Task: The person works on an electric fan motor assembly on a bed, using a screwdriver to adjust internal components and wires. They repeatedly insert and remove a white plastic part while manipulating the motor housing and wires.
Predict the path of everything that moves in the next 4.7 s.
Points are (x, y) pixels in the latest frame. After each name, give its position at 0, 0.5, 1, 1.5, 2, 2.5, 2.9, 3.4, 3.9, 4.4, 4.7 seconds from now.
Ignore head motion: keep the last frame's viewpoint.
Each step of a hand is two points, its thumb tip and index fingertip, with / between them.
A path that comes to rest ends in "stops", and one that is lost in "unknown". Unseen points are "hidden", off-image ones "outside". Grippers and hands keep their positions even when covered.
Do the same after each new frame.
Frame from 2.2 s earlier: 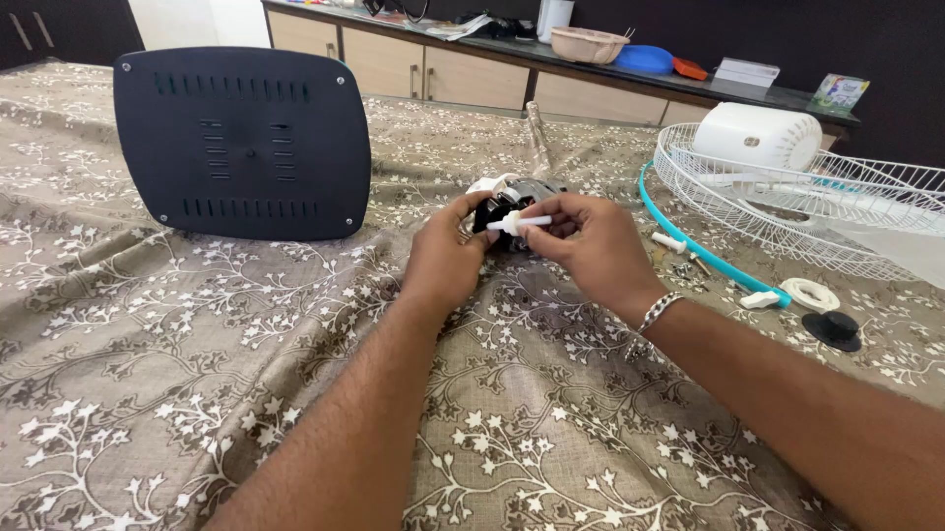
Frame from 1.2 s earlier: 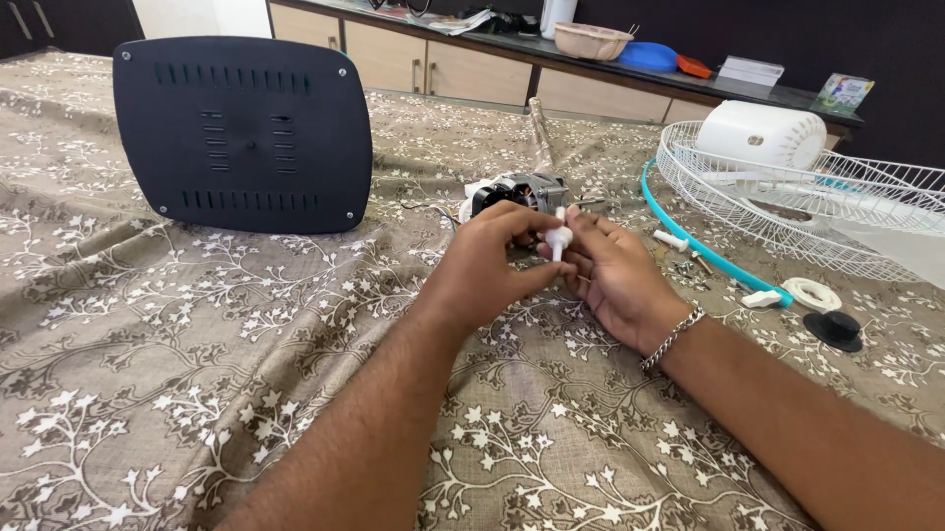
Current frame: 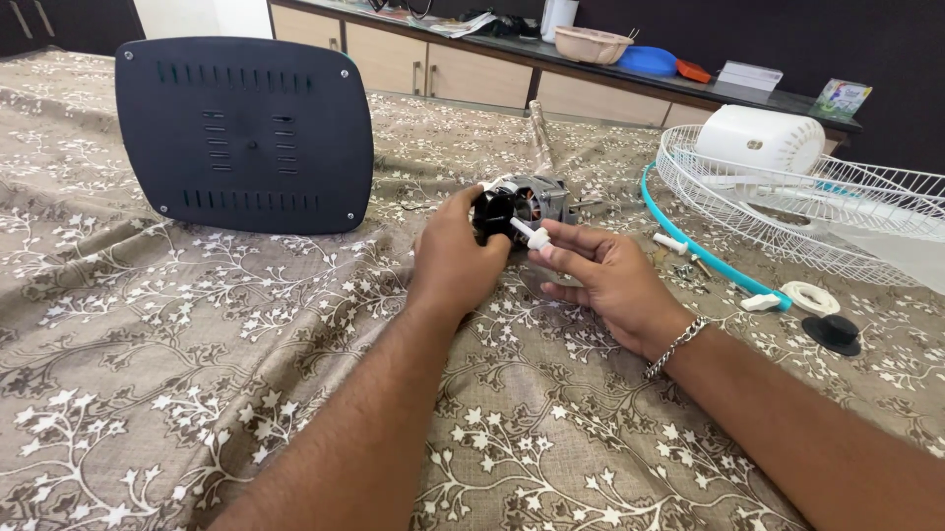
grey electric fan motor: (521, 205) (525, 211) (526, 208) (532, 206) (533, 205) (536, 210) (536, 211) (541, 213) (542, 210) (561, 212) (573, 224)
white plastic gear shaft: (534, 236) (539, 228) (535, 232) (533, 232) (532, 228) (521, 223) (521, 219) (520, 213) (519, 217) (525, 213) (548, 221)
black plastic gearbox cover plate: hidden hidden hidden hidden hidden (587, 262) (587, 262) (587, 262) (597, 265) (614, 251) (621, 226)
left hand: (497, 238)/(473, 190) (509, 249)/(502, 209) (511, 249)/(500, 213) (521, 251)/(512, 207) (528, 256)/(506, 209) (542, 227)/(495, 203) (535, 222)/(497, 206) (542, 214)/(501, 201) (550, 215)/(497, 200) (566, 216)/(514, 201) (592, 228)/(543, 205)
right hand: (550, 255)/(540, 230) (558, 241)/(547, 226) (552, 244)/(542, 229) (542, 242)/(546, 227) (545, 240)/(533, 233) (599, 220)/(603, 223) (686, 206)/(690, 216) (597, 274)/(581, 239) (591, 281)/(588, 258) (613, 266)/(618, 245) (634, 232)/(631, 228)

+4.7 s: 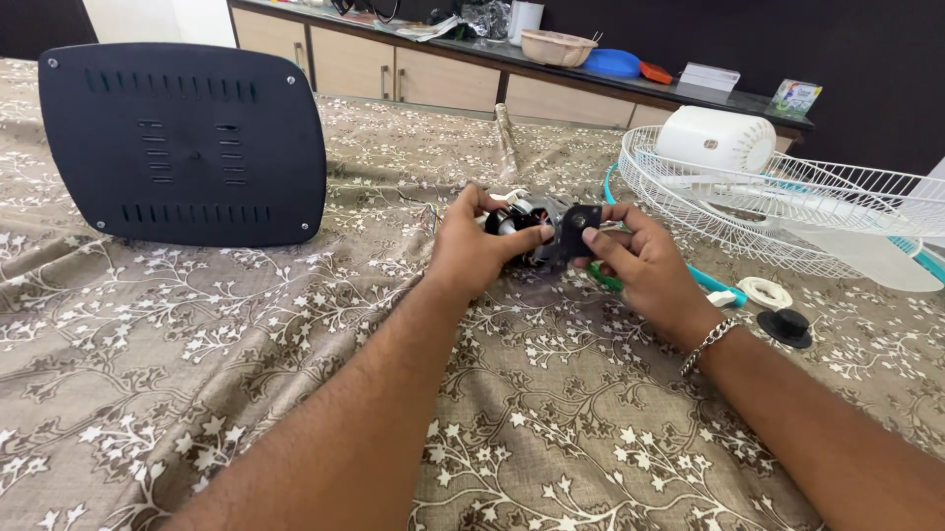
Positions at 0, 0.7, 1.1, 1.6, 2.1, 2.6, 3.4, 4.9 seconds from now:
black plastic gearbox cover plate: (579, 230) (565, 227) (539, 242) (510, 238) (503, 228) stops
left hand: (549, 233)/(502, 212) (509, 208)/(479, 197) (531, 268)/(526, 233) (505, 254)/(501, 224) (505, 247)/(499, 202) (504, 247)/(504, 209) (509, 245)/(502, 214) (513, 244)/(503, 210)
right hand: (592, 236)/(590, 232) (583, 239)/(580, 230) (557, 264)/(553, 250) (547, 281)/(542, 247) (549, 277)/(551, 255) (549, 279)/(553, 257) (662, 230)/(658, 218) (681, 273)/(652, 263)

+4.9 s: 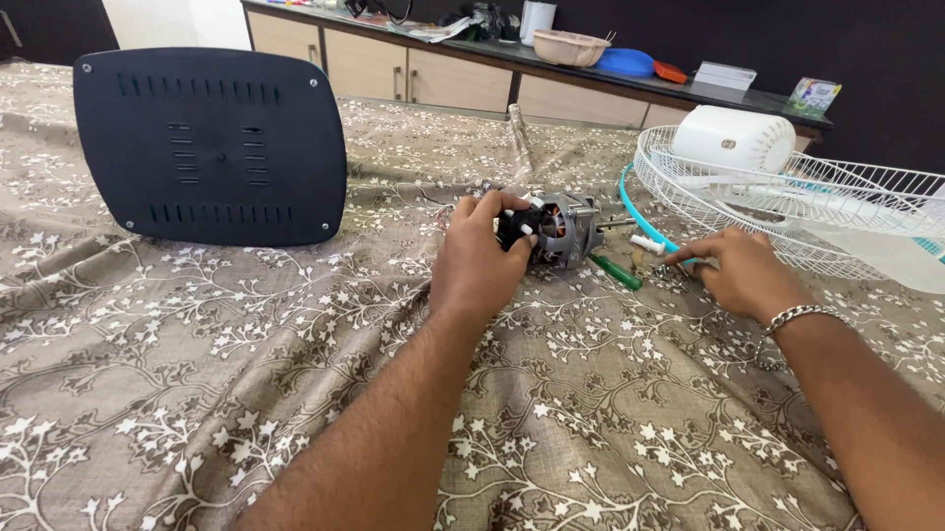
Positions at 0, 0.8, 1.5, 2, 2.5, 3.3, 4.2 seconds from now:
right hand: (697, 275)/(668, 265) (666, 277)/(664, 268) (665, 227)/(660, 215) (605, 234)/(598, 231) (644, 209)/(636, 215) (674, 253)/(680, 249) (678, 258)/(683, 252)

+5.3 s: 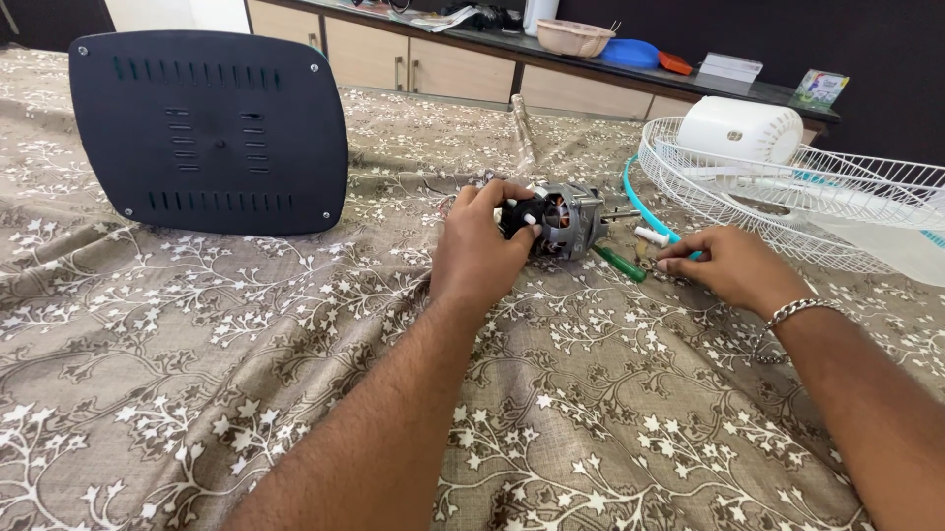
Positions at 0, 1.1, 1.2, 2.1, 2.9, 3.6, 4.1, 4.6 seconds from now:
green-handled screwdriver: (614, 260) (614, 260) (614, 260) (614, 260) (614, 260) (668, 201) (602, 225) (597, 229)
small metal screw: (654, 268) (611, 218) (587, 210) (542, 203) hidden hidden hidden hidden
right hand: (669, 268)/(666, 263) (622, 222)/(611, 219) (606, 223)/(595, 219) (553, 209)/(552, 204) (643, 212)/(651, 217) (648, 197)/(658, 205) (582, 227)/(605, 219) (576, 234)/(594, 229)

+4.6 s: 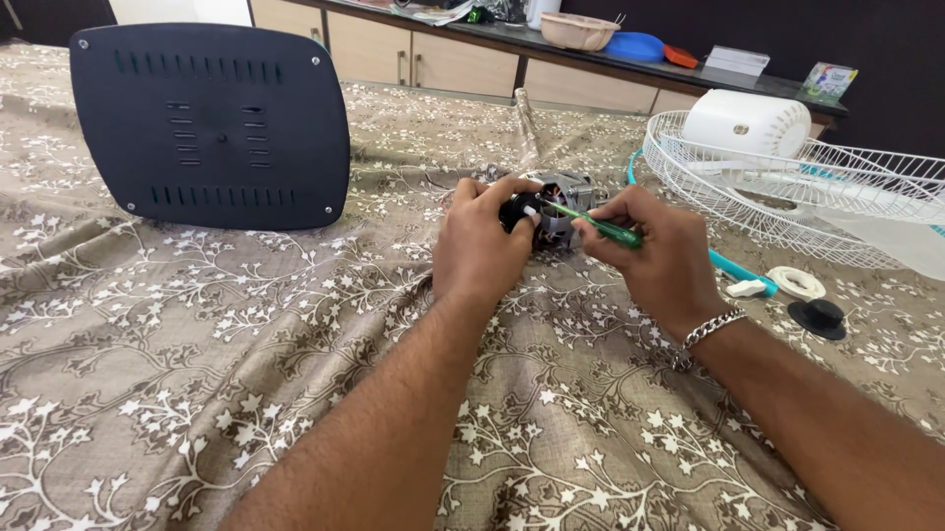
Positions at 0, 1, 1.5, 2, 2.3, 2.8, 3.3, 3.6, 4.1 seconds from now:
right hand: (579, 230)/(597, 224) (572, 228)/(599, 207) (583, 205)/(613, 204) (579, 217)/(593, 219) (583, 228)/(604, 211) (576, 221)/(601, 211) (578, 224)/(602, 218) (576, 213)/(600, 219) (581, 210)/(600, 214)

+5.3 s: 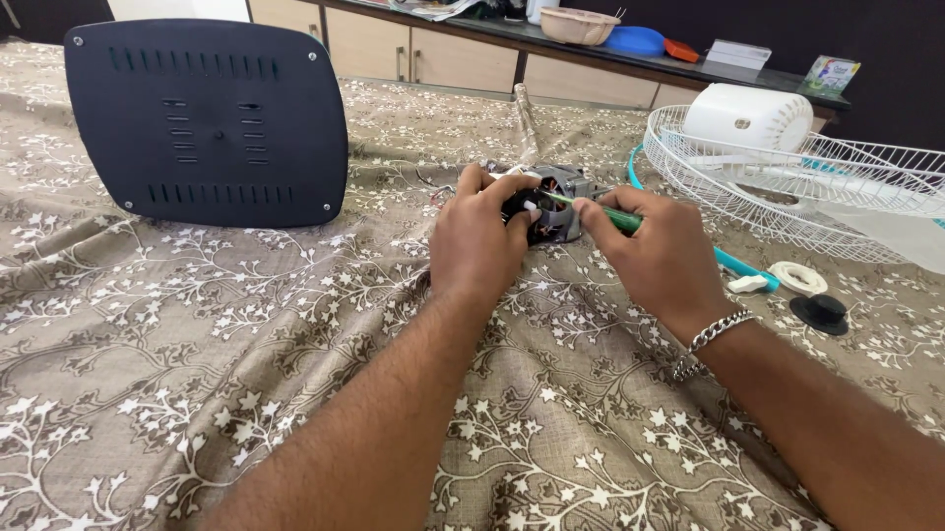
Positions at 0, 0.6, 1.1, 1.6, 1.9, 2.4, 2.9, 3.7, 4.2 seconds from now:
green-handled screwdriver: (608, 214) (602, 215) (603, 218) (603, 218) (603, 215) (605, 217) (601, 216) (598, 222) (582, 223)
right hand: (581, 208)/(593, 221) (584, 205)/(591, 249) (579, 218)/(601, 227) (581, 223)/(608, 218) (585, 203)/(609, 227) (573, 215)/(597, 226) (576, 217)/(593, 216) (575, 220)/(596, 224) (572, 200)/(567, 240)

